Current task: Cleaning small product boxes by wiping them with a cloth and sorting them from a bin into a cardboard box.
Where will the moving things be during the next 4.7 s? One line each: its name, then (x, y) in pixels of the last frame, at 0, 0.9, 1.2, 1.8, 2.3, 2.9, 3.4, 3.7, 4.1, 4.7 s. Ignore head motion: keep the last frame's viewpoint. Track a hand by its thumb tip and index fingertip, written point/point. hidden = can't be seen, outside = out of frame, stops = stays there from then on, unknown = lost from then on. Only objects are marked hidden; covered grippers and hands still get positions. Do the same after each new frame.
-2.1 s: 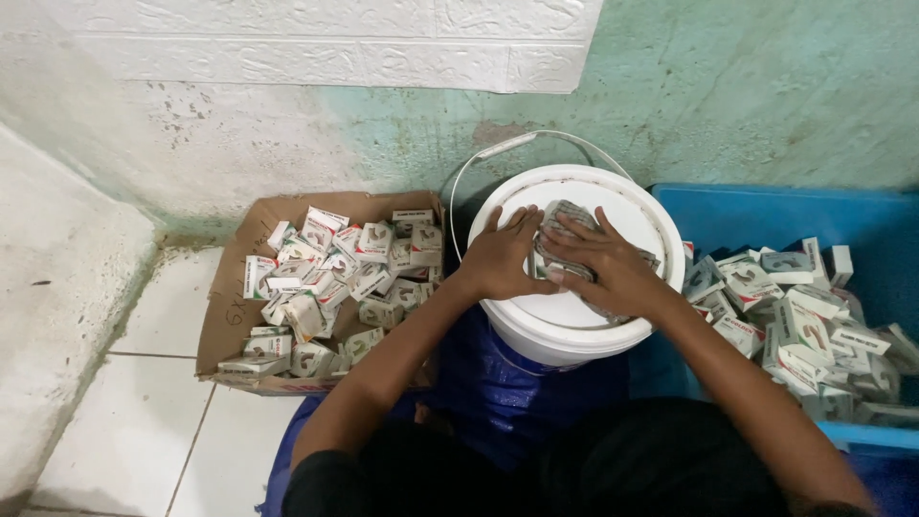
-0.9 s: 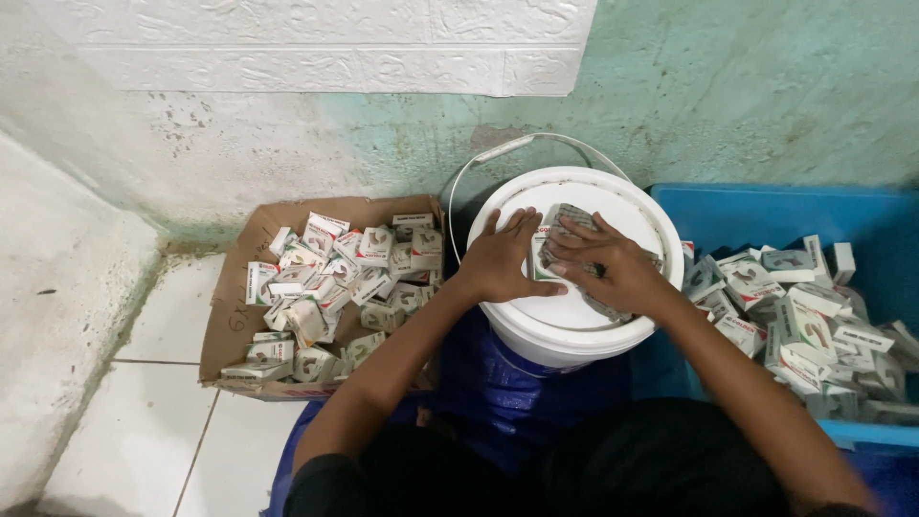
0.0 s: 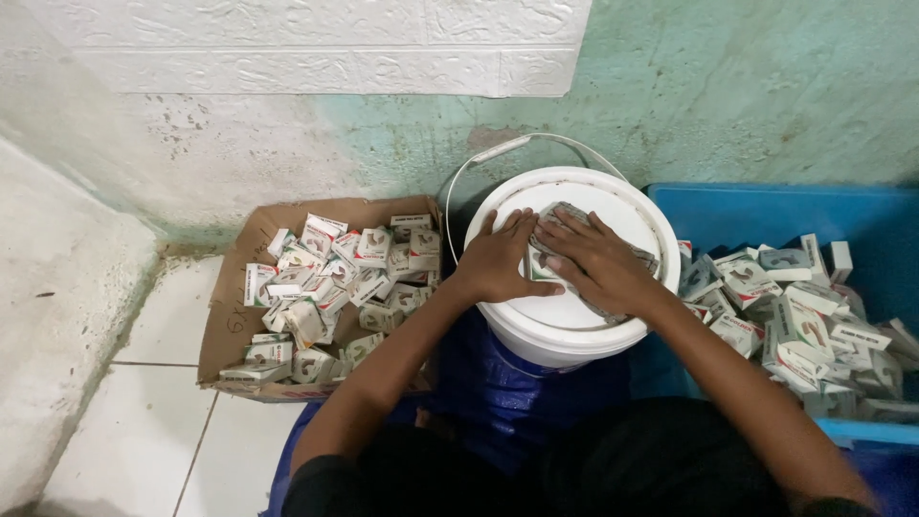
gray checked cloth: (592, 251) (589, 253) (587, 256) (588, 254) (590, 259) (585, 260) (586, 259) (586, 258) (611, 234) (599, 235)
right hand: (549, 263)/(534, 244) (549, 258)/(540, 257) (548, 265)/(538, 261) (549, 275)/(539, 265) (557, 268)/(547, 267) (553, 278)/(539, 273) (545, 275)/(533, 252) (553, 271)/(539, 260) (555, 270)/(553, 214) (546, 304)/(540, 231)

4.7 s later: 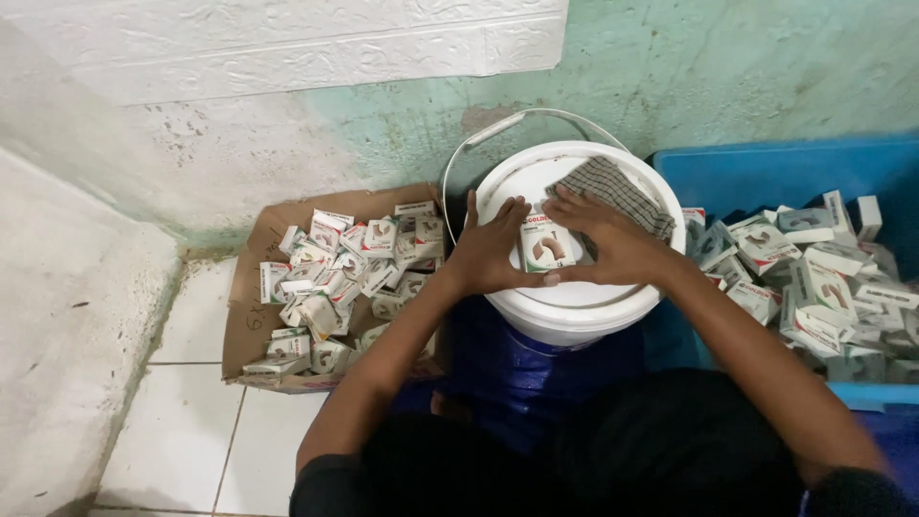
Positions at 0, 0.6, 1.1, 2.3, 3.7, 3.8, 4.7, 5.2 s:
gray checked cloth: (617, 198) (617, 198) (617, 198) (617, 198) (617, 198) (617, 198) (598, 212) (586, 210)
small white product box: (546, 243) (766, 238) (905, 338) hidden hidden hidden hidden hidden
small white product box: (379, 237) (379, 237) hidden hidden (332, 214) (345, 207) (535, 231) (552, 231)
left hand: (558, 281)/(530, 209) (749, 290)/(750, 180) (878, 374)/(892, 290) (385, 315)/(313, 231) (349, 256)/(316, 188) (366, 262)/(327, 174) (548, 282)/(531, 195) (558, 268)/(532, 188)
right hand: (549, 282)/(540, 208) (770, 295)/(781, 191) (901, 377)/outside (375, 287)/(336, 227) (352, 250)/(333, 181) (367, 247)/(341, 169) (572, 228)/(566, 193) (541, 264)/(538, 222)

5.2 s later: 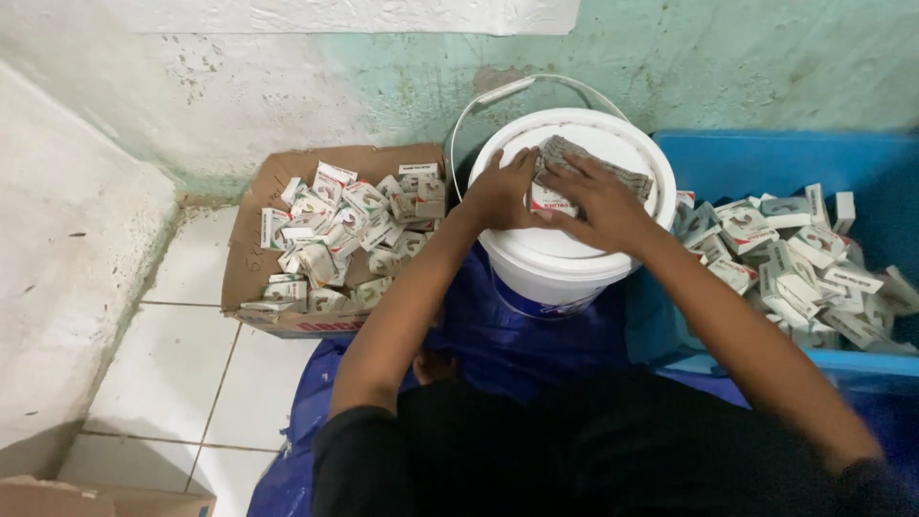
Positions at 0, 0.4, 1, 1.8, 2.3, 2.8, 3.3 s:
right hand: (542, 217)/(543, 179) (540, 220)/(543, 188) (540, 230)/(543, 190) (535, 235)/(542, 179) (542, 242)/(546, 191) (538, 248)/(546, 178) (546, 235)/(547, 202)

